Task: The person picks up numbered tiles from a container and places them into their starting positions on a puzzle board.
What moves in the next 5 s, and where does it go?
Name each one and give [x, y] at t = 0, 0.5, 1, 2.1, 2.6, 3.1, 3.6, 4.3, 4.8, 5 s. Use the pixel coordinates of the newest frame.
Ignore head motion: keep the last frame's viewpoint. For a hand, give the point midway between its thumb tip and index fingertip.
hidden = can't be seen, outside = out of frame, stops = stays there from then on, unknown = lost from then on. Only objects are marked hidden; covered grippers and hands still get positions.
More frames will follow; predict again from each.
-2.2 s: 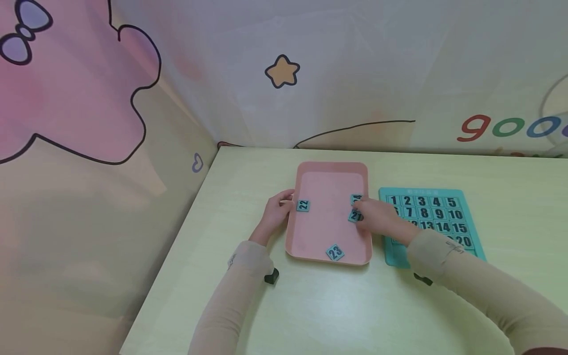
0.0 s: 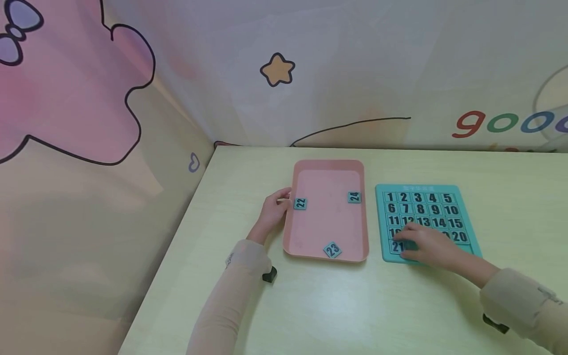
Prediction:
teal number 22 tile: [300, 203] [300, 203] [300, 203] [300, 204] [300, 214] [300, 219] [313, 218] [374, 221] [410, 239] [416, 245]
right hand: [391, 244] [374, 225] [331, 200] [304, 198] [302, 207] [304, 216] [317, 217] [372, 219] [408, 238] [412, 243]

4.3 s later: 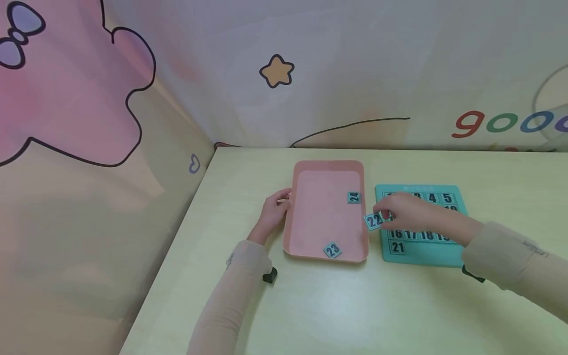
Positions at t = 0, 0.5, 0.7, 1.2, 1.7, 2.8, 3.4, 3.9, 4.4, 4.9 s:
teal number 22 tile: [374, 221] [410, 239] [416, 245] stops
teal number 23 tile: [332, 250] [332, 250] [332, 250] [332, 250] [332, 250] [332, 250] [332, 251] [341, 240] [376, 230] [415, 233]
right hand: [372, 219] [408, 238] [412, 243] [409, 245] [402, 238] [332, 237] [330, 248] [341, 237] [373, 228] [408, 231]

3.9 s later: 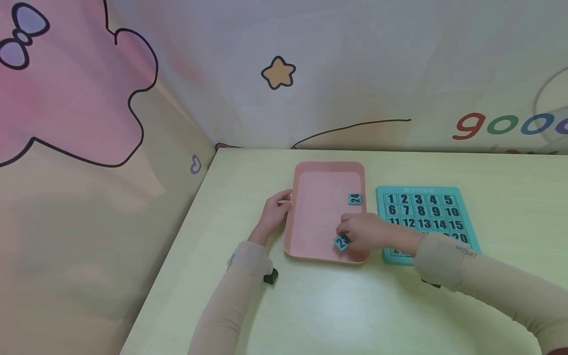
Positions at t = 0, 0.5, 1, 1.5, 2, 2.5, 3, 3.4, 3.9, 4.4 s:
teal number 23 tile: [342, 242] [377, 231] [416, 235] [433, 247] [430, 250] stops
right hand: [342, 238] [374, 229] [409, 233] [425, 243] [422, 247] [415, 232] [371, 206] [353, 199] [349, 198] [342, 205]

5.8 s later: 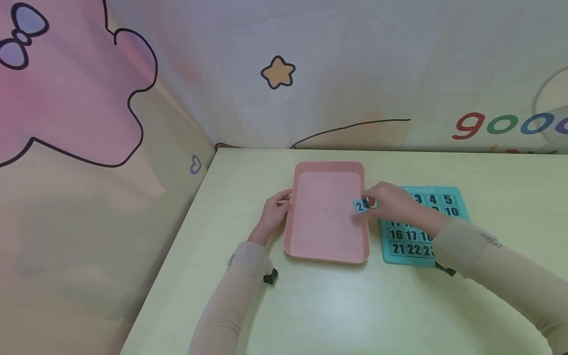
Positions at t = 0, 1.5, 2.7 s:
teal number 24 tile: [361, 205] [450, 248] [447, 252]
right hand: [361, 206] [443, 244] [445, 237]

